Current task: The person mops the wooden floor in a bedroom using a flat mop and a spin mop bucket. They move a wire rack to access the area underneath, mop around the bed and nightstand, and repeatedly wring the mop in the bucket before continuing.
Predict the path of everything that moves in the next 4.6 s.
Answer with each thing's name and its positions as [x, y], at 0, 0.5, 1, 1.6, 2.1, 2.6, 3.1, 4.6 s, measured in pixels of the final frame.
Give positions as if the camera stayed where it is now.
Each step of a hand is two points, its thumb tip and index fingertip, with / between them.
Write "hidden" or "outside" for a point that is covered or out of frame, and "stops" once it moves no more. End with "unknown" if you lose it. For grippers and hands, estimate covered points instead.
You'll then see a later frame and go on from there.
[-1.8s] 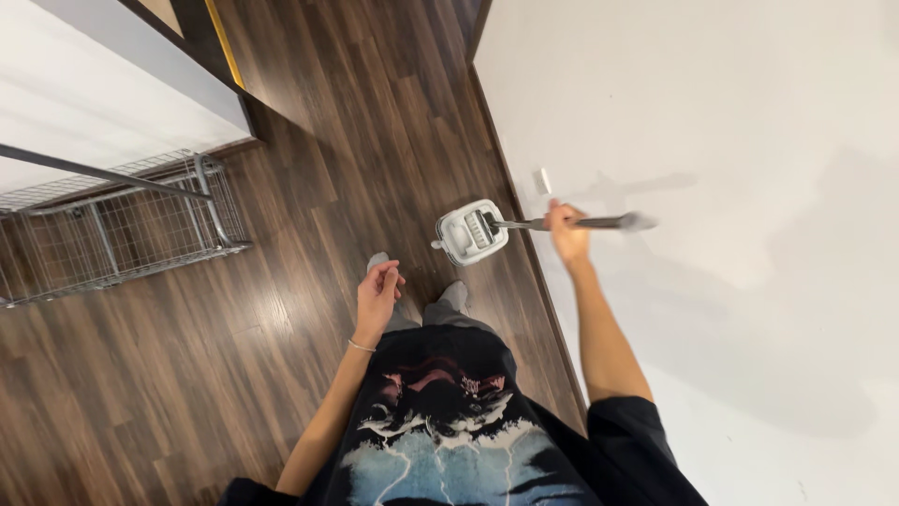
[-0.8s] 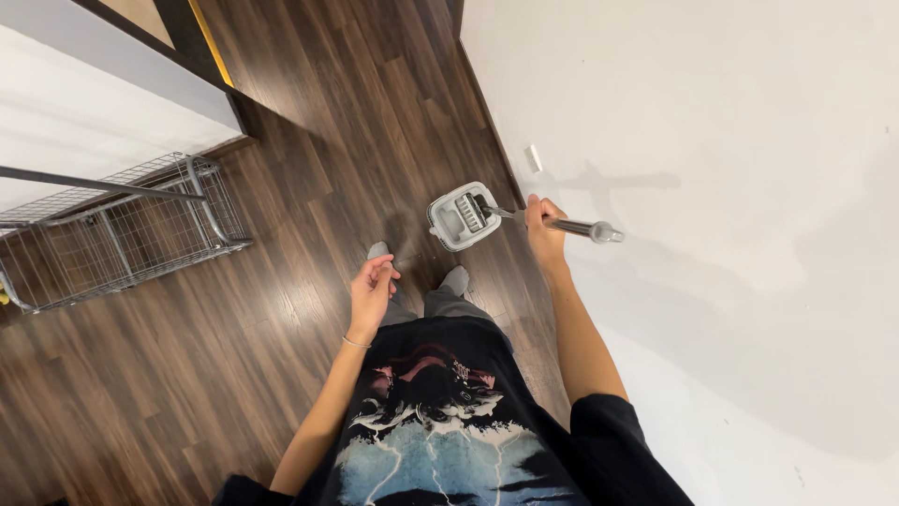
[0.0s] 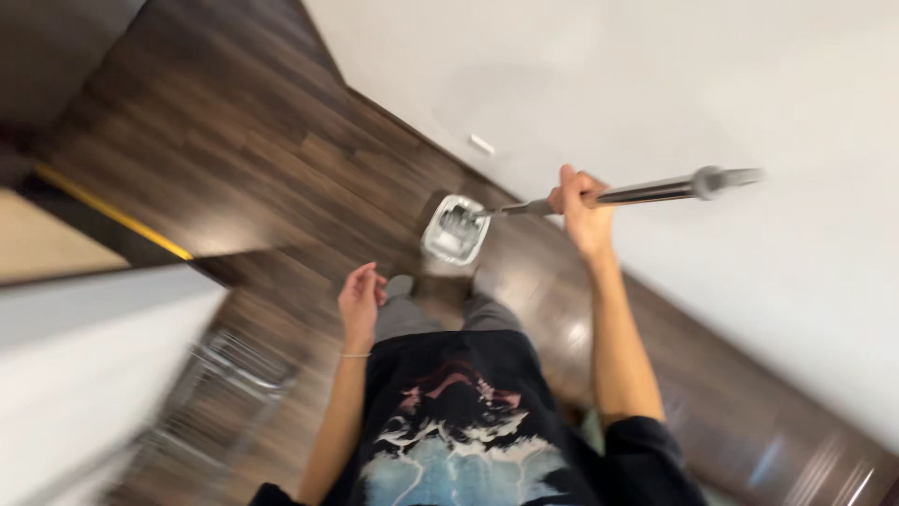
flat mop with metal handle: [537, 208] [624, 431] outside outside outside outside outside outside
left hand: [367, 269]/[371, 261] [373, 233]/[381, 231] [447, 436]/[454, 433] outside outside outside outside outside
right hand: [569, 168]/[574, 203] [702, 481]/[655, 469] outside outside outside outside outside outside

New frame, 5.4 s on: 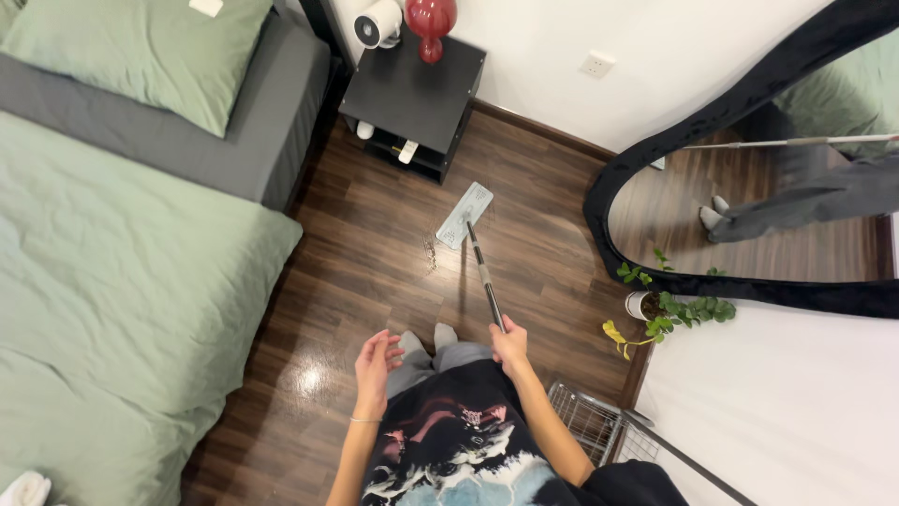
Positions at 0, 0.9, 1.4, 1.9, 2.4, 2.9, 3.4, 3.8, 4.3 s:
flat mop with metal handle: [482, 267] [510, 140] [531, 182] [538, 156] [547, 137] [539, 217] [545, 182] [566, 255] [609, 177]
left hand: [381, 336]/[387, 329] [448, 241]/[449, 237] [448, 235]/[449, 233] [465, 235]/[465, 232] [472, 231]/[473, 229] [507, 271]/[506, 265] [467, 307]/[467, 301] [488, 290]/[490, 285] [528, 279]/[525, 274]
right hand: [490, 322]/[501, 308] [518, 178]/[519, 177] [548, 231]/[547, 237] [548, 196]/[546, 205] [556, 172]/[554, 180] [543, 266]/[541, 277] [542, 219]/[544, 226] [572, 300]/[573, 314] [616, 212]/[618, 222]

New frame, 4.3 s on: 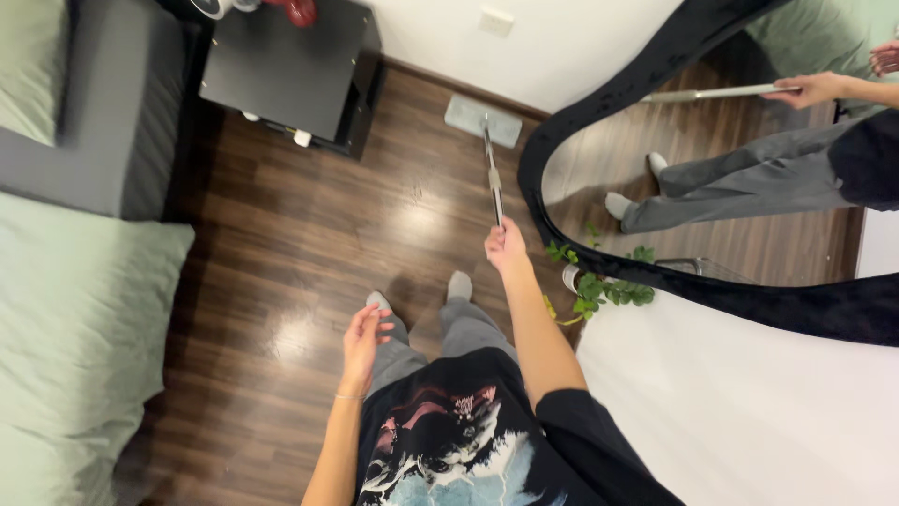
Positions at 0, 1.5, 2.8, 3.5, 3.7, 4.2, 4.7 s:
flat mop with metal handle: [493, 173] [447, 333] [518, 314] [531, 381] [534, 377] [537, 398] [481, 433]
left hand: [374, 314]/[378, 303] [307, 399]/[315, 386] [369, 448]/[377, 438] [403, 477]/[409, 467] [404, 478]/[409, 468] [412, 479]/[418, 467] [426, 475]/[432, 463]
right hand: [502, 213]/[502, 226] [452, 383]/[443, 407] [520, 361]/[519, 380] [518, 434]/[513, 446] [518, 433]/[520, 428] [524, 462]/[528, 451] outside/[486, 499]

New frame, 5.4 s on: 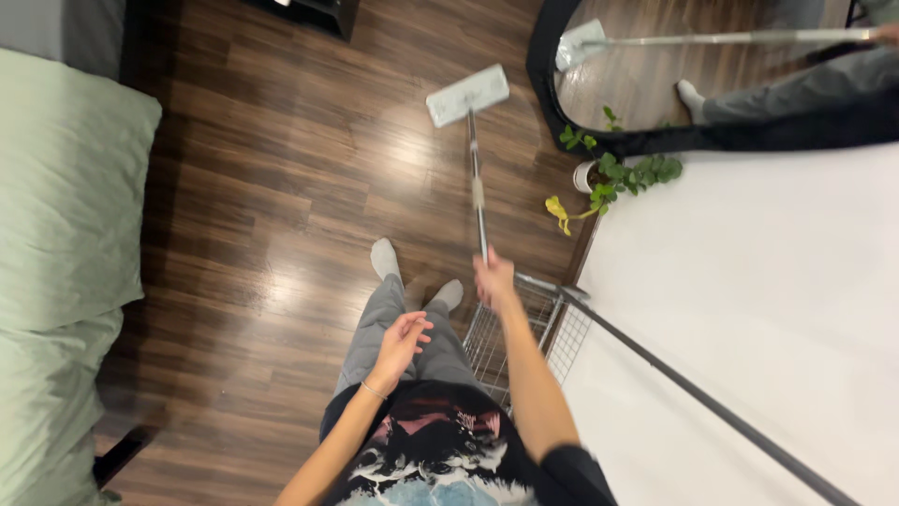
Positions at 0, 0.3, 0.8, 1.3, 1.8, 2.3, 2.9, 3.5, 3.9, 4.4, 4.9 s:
flat mop with metal handle: [476, 184] [437, 245] [393, 127] [339, 189] [377, 218] [387, 178] [417, 271] [318, 282] [308, 365] [192, 402] [210, 409]
left hand: [421, 323]/[427, 315] [410, 288]/[417, 283] [412, 272]/[407, 260] [388, 252]/[391, 243] [432, 276]/[439, 282] [402, 316]/[406, 312] [409, 341]/[413, 335] [383, 379]/[389, 370] [338, 430]/[346, 417] [275, 484]/[278, 473] [276, 442]/[278, 424]
right hand: [476, 257]/[476, 260] [459, 333]/[465, 322] [412, 204]/[415, 212] [378, 259]/[388, 274] [424, 280]/[419, 284] [434, 209]/[444, 217] [486, 308]/[484, 293] [387, 312]/[401, 316] [368, 390]/[374, 388] [250, 446]/[258, 421] [248, 464]/[254, 450]

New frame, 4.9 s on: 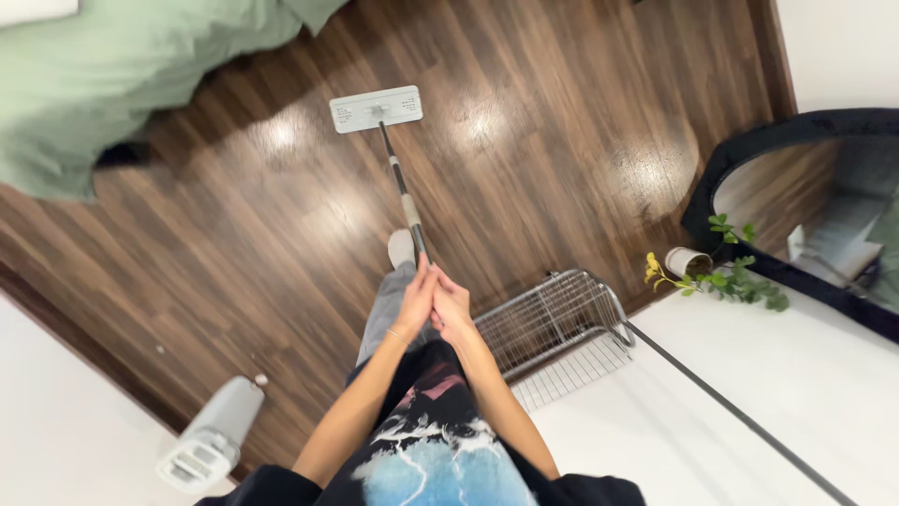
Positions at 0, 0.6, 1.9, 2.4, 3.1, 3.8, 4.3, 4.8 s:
flat mop with metal handle: [406, 198] [537, 274] [660, 295] [689, 318] [719, 314] [714, 318] [703, 317] [703, 334]
left hand: [434, 274]/[425, 259] [532, 349]/[520, 330] [592, 352]/[583, 337] [615, 343]/[608, 334] [675, 258]/[664, 259] [688, 245]/[674, 245] [680, 249]/[665, 249] [689, 242]/[677, 243]
right hand: [431, 274]/[428, 266] [525, 355]/[520, 343] [618, 343]/[614, 334] [644, 337]/[638, 338] [675, 322]/[667, 324] [677, 309]/[676, 306] [659, 308]/[660, 304] [656, 336]/[654, 339]

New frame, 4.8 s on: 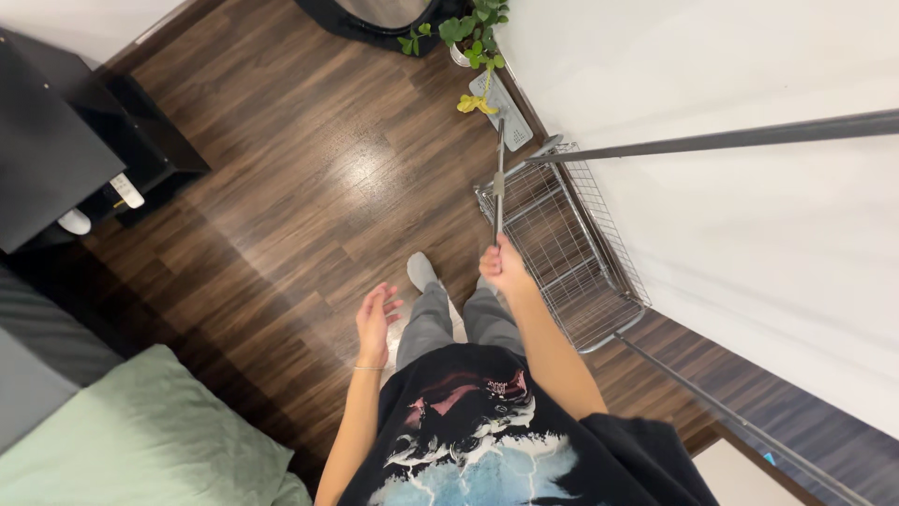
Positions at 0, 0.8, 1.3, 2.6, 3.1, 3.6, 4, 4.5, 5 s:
flat mop with metal handle: [500, 176] [458, 172] [458, 268] [455, 323] [521, 414] [503, 450] [510, 469] [512, 491] outside
metal clothes rack with wire basket base: [562, 250] [562, 250] [562, 250] [562, 250] [562, 250] [562, 250] [562, 250] [617, 426] [592, 505]
left hand: [380, 295]/[386, 285] [388, 330]/[393, 322] [397, 344]/[401, 333] [498, 502]/[496, 486] outside [528, 490]/[536, 477] [527, 477]/[534, 488] [519, 495]/outside outside
right hand: [501, 232]/[499, 251] [479, 230]/[479, 225] [492, 327]/[492, 316] [495, 355]/[493, 345] [560, 455]/[558, 436] [530, 477]/[532, 478] [692, 494]/[726, 482] [882, 500]/outside outside

